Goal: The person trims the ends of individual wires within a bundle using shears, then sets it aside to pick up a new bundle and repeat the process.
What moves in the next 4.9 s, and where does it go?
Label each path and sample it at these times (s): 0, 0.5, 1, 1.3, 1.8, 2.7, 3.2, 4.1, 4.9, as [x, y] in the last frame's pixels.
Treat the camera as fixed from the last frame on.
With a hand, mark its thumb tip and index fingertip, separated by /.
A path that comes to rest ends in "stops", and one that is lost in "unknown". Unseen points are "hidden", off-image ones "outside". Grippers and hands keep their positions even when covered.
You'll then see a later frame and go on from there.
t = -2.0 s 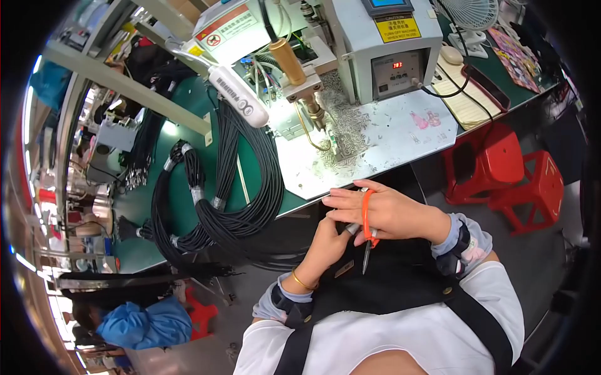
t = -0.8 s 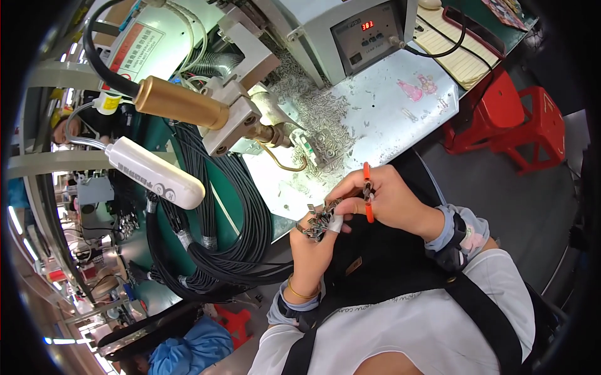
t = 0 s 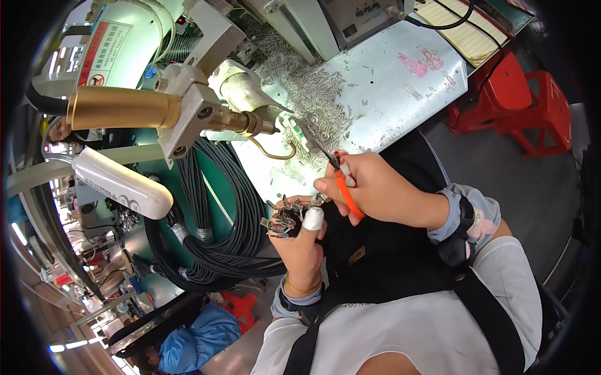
orange-handled shears: [342, 178] [349, 182] [336, 209] [352, 215] [350, 211] [352, 197] [313, 116] [325, 131] [338, 166]
bundle of black cables with metal connectors: [286, 219] [270, 213] [276, 204] [278, 208] [290, 237] [266, 195] [267, 156] [260, 164] [310, 229]
left hand: [323, 212]/[303, 199] [301, 209]/[293, 198] [306, 204]/[301, 195] [309, 206]/[304, 198] [311, 208]/[297, 203] [292, 191]/[288, 185] [285, 147]/[285, 141] [280, 158]/[287, 154] [317, 205]/[312, 192]
right hand: [321, 185]/[337, 199] [324, 185]/[341, 195] [322, 202]/[320, 194] [333, 199]/[308, 192] [327, 208]/[326, 200] [337, 203]/[356, 203] [308, 130]/[324, 133] [304, 145]/[316, 147] [320, 175]/[339, 179]

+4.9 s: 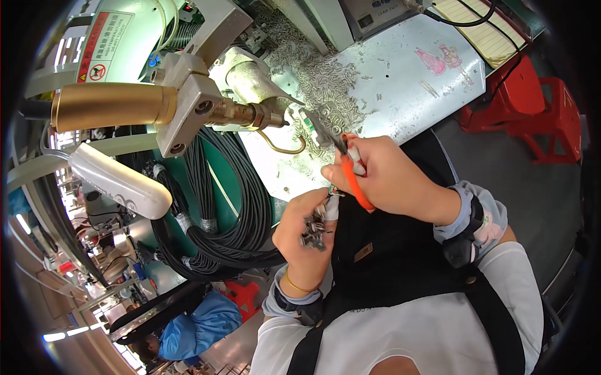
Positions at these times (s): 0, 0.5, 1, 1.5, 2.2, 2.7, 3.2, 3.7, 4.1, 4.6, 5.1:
orange-handled shears: [347, 164] [343, 193] [361, 217] [357, 204] [364, 165] [320, 115] [319, 117] [338, 173] [339, 182] [347, 212] [360, 190]
bundle of black cables with metal connectors: [316, 228] [284, 199] [293, 224] [284, 223] [274, 162] [277, 153] [277, 153] [294, 201] [281, 205] [284, 205] [280, 211]
left hand: [324, 203]/[320, 190] [310, 197]/[305, 189] [323, 211]/[313, 200] [312, 209]/[302, 204] [297, 157]/[297, 150] [295, 144]/[296, 138] [293, 144]/[294, 141] [318, 194]/[316, 185] [313, 196]/[305, 190] [318, 200]/[309, 191] [315, 205]/[307, 196]
right hand: [329, 172]/[348, 177] [325, 199]/[333, 190] [341, 196]/[339, 191] [345, 213]/[359, 196] [336, 172]/[348, 181] [320, 125]/[331, 126] [317, 127]/[331, 124] [325, 169]/[336, 165] [330, 197]/[330, 186] [341, 199]/[330, 185] [332, 201]/[340, 191]

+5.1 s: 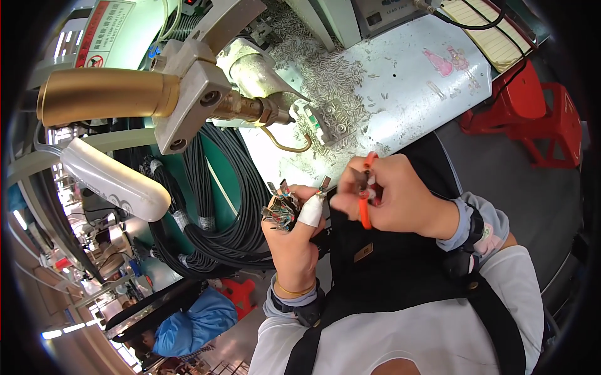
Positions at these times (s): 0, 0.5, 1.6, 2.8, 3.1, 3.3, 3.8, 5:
orange-handled shears: [365, 190] [351, 198] [326, 111] [360, 176] [356, 173] [361, 167] [379, 218] [371, 180]
bundle of black cables with metal connectors: [282, 210] [280, 202] [282, 147] [313, 212] [312, 218] [309, 223] [294, 206] [295, 218]
left hand: [318, 205]/[311, 195] [311, 191]/[304, 185] [293, 139]/[297, 135] [345, 202]/[342, 185] [335, 203]/[325, 190] [328, 200]/[322, 191] [329, 201]/[325, 192] [328, 202]/[318, 196]
right hand: [337, 201]/[345, 190] [341, 206]/[362, 199] [324, 122]/[336, 123] [336, 187]/[344, 185] [342, 178]/[363, 184] [339, 192]/[350, 204] [351, 197]/[339, 183] [347, 194]/[359, 192]

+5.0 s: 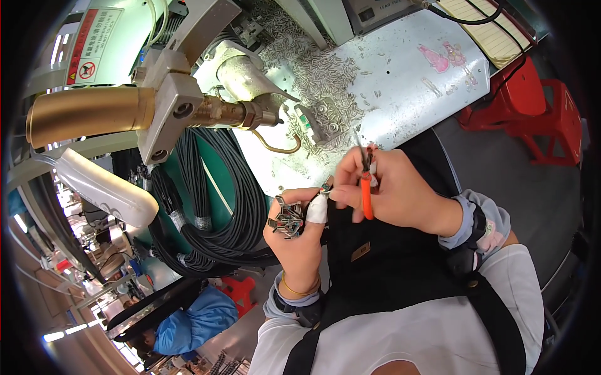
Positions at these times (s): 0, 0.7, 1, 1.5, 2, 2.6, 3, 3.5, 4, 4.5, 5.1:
orange-handled shears: [365, 180] [357, 195] [330, 111] [319, 116] [332, 123] [391, 187] [383, 174] [376, 174] [366, 185] [373, 183] [363, 167]
bundle of black cables with metal connectors: [288, 218] [277, 192] [266, 147] [276, 151] [261, 155] [348, 212] [330, 206] [288, 217] [293, 222] [316, 208] [313, 214]
left hand: [321, 202]/[311, 195] [309, 179]/[302, 172] [293, 139]/[289, 131] [290, 146]/[291, 133] [295, 150]/[294, 140] [357, 216]/[358, 196] [344, 214]/[336, 195] [312, 208]/[303, 194] [331, 208]/[305, 186] [336, 201]/[330, 188] [332, 205]/[328, 189]
right hand: [340, 194]/[352, 192] [340, 204]/[358, 203] [323, 125]/[334, 131] [320, 125]/[332, 125] [321, 130]/[332, 134] [351, 189]/[358, 192] [350, 172]/[367, 183] [354, 167]/[367, 173] [341, 195]/[346, 185] [343, 189]/[344, 180] [341, 174]/[351, 176]

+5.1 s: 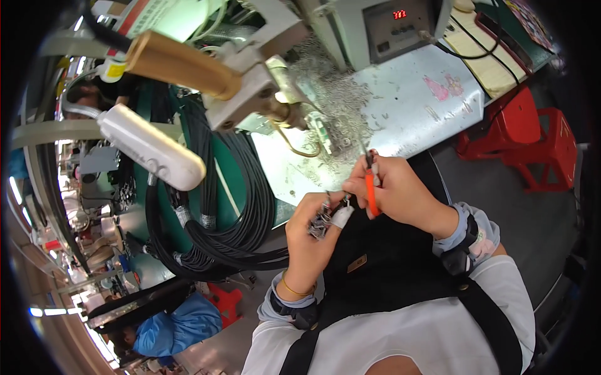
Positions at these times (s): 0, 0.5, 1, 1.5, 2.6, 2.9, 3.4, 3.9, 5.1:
orange-handled shears: [370, 183] [384, 201] [388, 224] [395, 199] [402, 214] [396, 225] [395, 227] [399, 211] [339, 181]
bundle of black cables with metal connectors: [321, 221] [325, 213] [323, 216] [349, 223] [337, 219] [337, 218] [345, 216] [346, 221] hidden
left hand: [338, 215]/[337, 200] [347, 215]/[345, 203] [348, 219]/[348, 208] [354, 219]/[348, 204] [352, 221]/[348, 207] [356, 222]/[356, 205] [364, 219]/[361, 205] [359, 224]/[351, 205] [316, 204]/[312, 200]
right hand: [350, 187]/[358, 190] [357, 205]/[357, 205] [361, 207]/[355, 207] [369, 198]/[366, 195] [367, 206]/[363, 203] [368, 206]/[366, 206] [371, 205]/[370, 206] [372, 201]/[371, 202] [334, 206]/[341, 195]

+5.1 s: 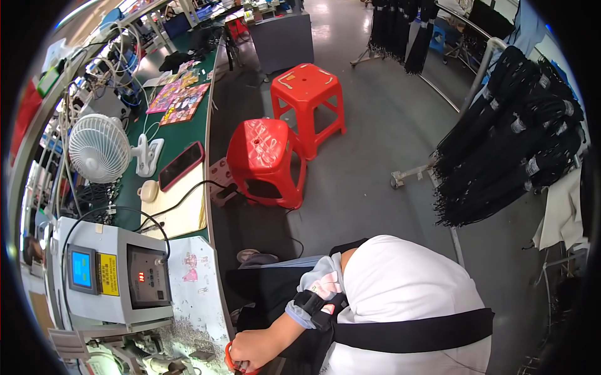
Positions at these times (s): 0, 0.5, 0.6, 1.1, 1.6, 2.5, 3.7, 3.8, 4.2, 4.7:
orange-handled shears: [233, 359] [227, 361] [232, 366] [249, 343] [253, 337] [257, 341] [244, 348] [254, 350] [260, 362] [262, 361]
bundle of black cables with metal connectors: hidden hidden hidden outside [261, 370] [265, 369] outside outside outside outside
left hand: outside outside outside [262, 366]/[254, 367] [259, 360]/[250, 361] [262, 362]/[249, 364] outside outside outside outside
right hand: [249, 369]/[244, 361] [245, 373]/[245, 368] [246, 372]/[242, 367] [254, 361]/[246, 361] [252, 351]/[245, 354] [251, 351]/[245, 354] [243, 365]/[245, 358] [254, 365]/[252, 354] [267, 372]/[263, 356] [262, 371]/[269, 359]

